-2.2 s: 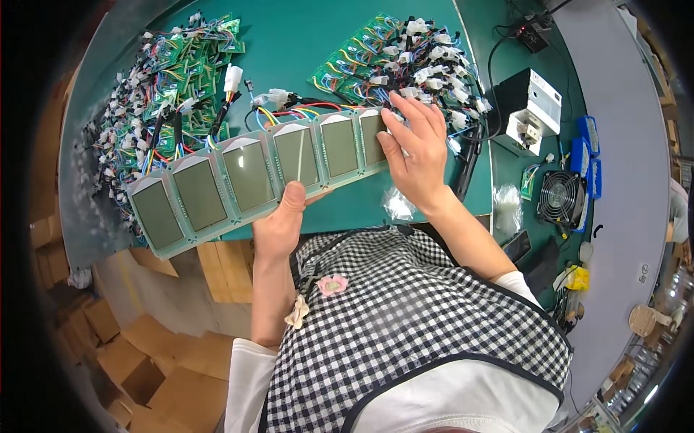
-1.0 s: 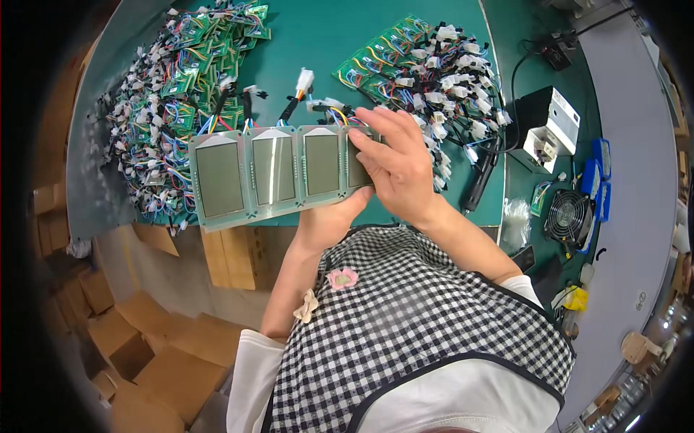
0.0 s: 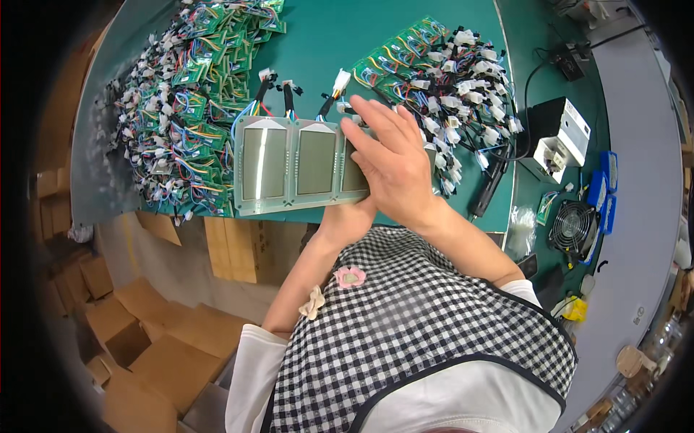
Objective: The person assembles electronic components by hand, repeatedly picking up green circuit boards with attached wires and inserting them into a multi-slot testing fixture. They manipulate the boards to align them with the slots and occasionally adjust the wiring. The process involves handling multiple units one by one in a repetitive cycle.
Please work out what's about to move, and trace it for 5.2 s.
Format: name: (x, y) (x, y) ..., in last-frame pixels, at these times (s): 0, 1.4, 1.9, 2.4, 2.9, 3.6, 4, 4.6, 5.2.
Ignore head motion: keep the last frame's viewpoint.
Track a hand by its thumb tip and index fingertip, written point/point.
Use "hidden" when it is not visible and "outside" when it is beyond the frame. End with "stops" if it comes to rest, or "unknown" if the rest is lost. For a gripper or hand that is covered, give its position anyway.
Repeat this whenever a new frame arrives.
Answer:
green circuit board strip with six LCD screens and wires: (338, 162) (326, 170) (317, 162) (316, 184) (288, 154) (393, 142) (367, 158) (342, 156) (342, 162)
left hand: (386, 181)/(372, 146) (374, 188)/(365, 163) (357, 173)/(353, 160) (389, 185)/(382, 169) (329, 156)/(327, 150) (286, 144)/(250, 124) (311, 183)/(308, 164) (290, 176)/(288, 166) (311, 180)/(298, 160)
right hand: (359, 155)/(346, 124) (331, 181)/(328, 172) (408, 188)/(424, 185) (286, 187)/(265, 163) (420, 211)/(426, 207) (469, 166)/(453, 128) (426, 140)/(437, 133) (393, 139)/(407, 119) (395, 150)/(409, 143)

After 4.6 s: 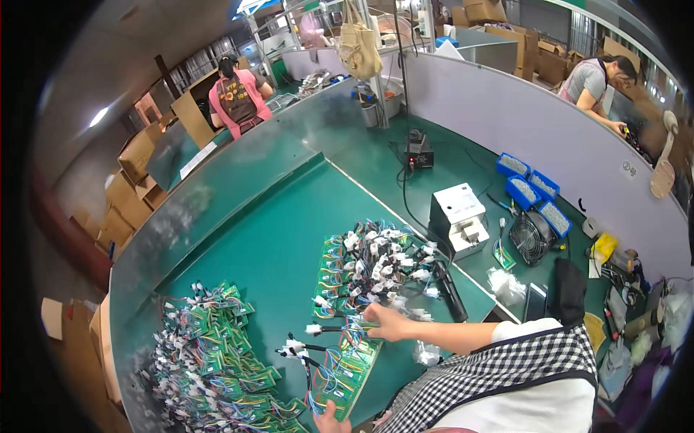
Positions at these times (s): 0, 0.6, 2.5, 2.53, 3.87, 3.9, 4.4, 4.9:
green circuit board strip with six LCD screens and wires: (349, 368) (353, 371) (373, 362) (374, 360) (365, 362) stops
left hand: (328, 399)/(322, 395) (343, 394)/(326, 387) (349, 370)/(348, 365) (352, 369)/(349, 364) (344, 358)/(359, 354) (345, 358)/(359, 355) (358, 360)/(354, 355) (340, 361)/(356, 358)
right hand: (368, 336)/(366, 318) (376, 341)/(381, 329) (381, 352)/(371, 343) (381, 353)/(374, 342) (375, 368)/(371, 348) (374, 367)/(370, 348) (372, 372)/(373, 350) (370, 366)/(359, 346)

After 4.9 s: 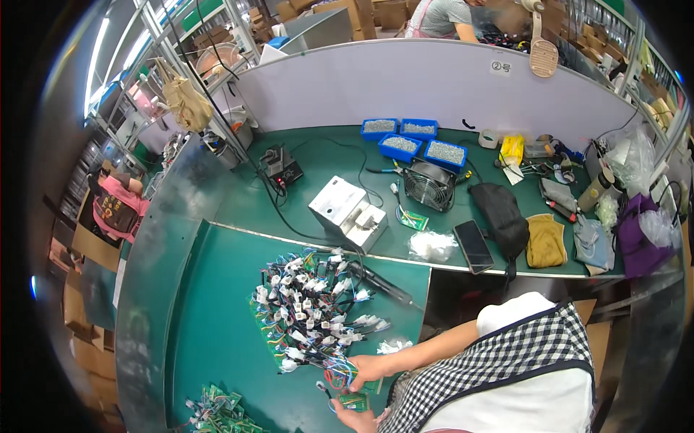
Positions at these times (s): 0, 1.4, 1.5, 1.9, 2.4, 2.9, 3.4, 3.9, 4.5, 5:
green circuit board strip with six LCD screens and wires: (346, 384) outside outside outside outside hidden hidden hidden hidden hidden
green circuit board strip with six LCD screens and wires: (270, 332) (270, 332) (270, 332) (270, 332) (270, 332) (277, 344) (247, 430) (338, 415) (316, 425) outside
left hand: (332, 398)/(343, 386) outside outside outside outside outside outside/(288, 399) outside/(309, 383) (342, 407)/(301, 394) (354, 398)/(309, 398)
right hand: (353, 393)/(332, 380) outside outside outside (260, 287)/(257, 277) (258, 308)/(256, 291) (258, 420)/(247, 415) (363, 421)/(351, 418) (350, 357)/(317, 349) (339, 384)/(316, 384)

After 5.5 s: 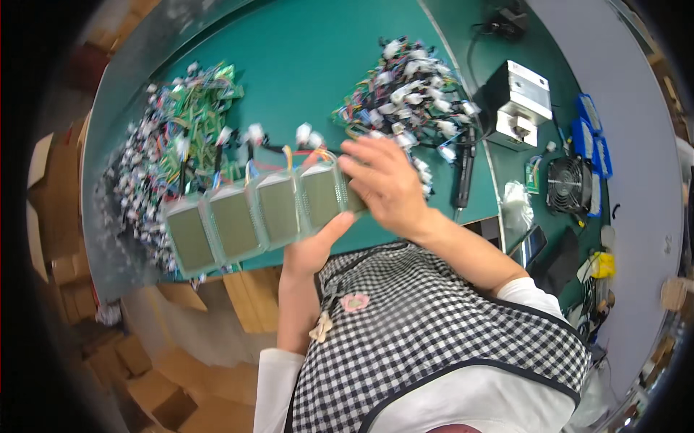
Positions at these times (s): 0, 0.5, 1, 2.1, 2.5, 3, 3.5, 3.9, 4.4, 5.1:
green circuit board strip with six LCD screens and wires: (282, 209) (282, 213) (276, 213) (276, 218) (278, 219) (273, 220) (262, 225) (268, 223) (275, 218) (283, 202)
left hand: (348, 213)/(312, 159) (350, 220)/(318, 166) (343, 221)/(310, 167) (347, 226)/(307, 170) (344, 224)/(309, 173) (339, 229)/(310, 175) (330, 226)/(297, 176) (338, 218)/(300, 170) (344, 215)/(304, 167) (330, 206)/(300, 164)
right hand: (357, 181)/(346, 162) (349, 186)/(344, 163) (351, 195)/(348, 174) (336, 191)/(363, 184) (344, 183)/(355, 177) (344, 196)/(340, 181) (349, 187)/(349, 159) (354, 187)/(354, 165) (359, 178)/(358, 169) (416, 191)/(421, 175)

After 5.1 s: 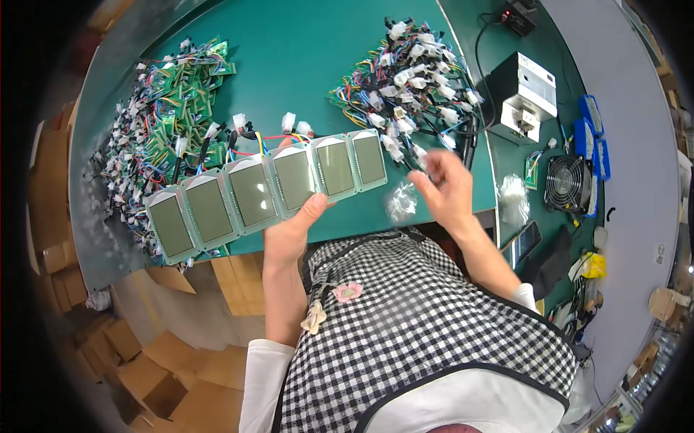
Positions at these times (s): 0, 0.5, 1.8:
green circuit board strip with six LCD screens and wires: (274, 186) (284, 197) (302, 195)
left hand: (326, 193)/(295, 146) (336, 207)/(304, 153) (362, 221)/(346, 179)
right hand: (416, 179)/(423, 163) (376, 170)/(377, 158) (341, 190)/(318, 155)

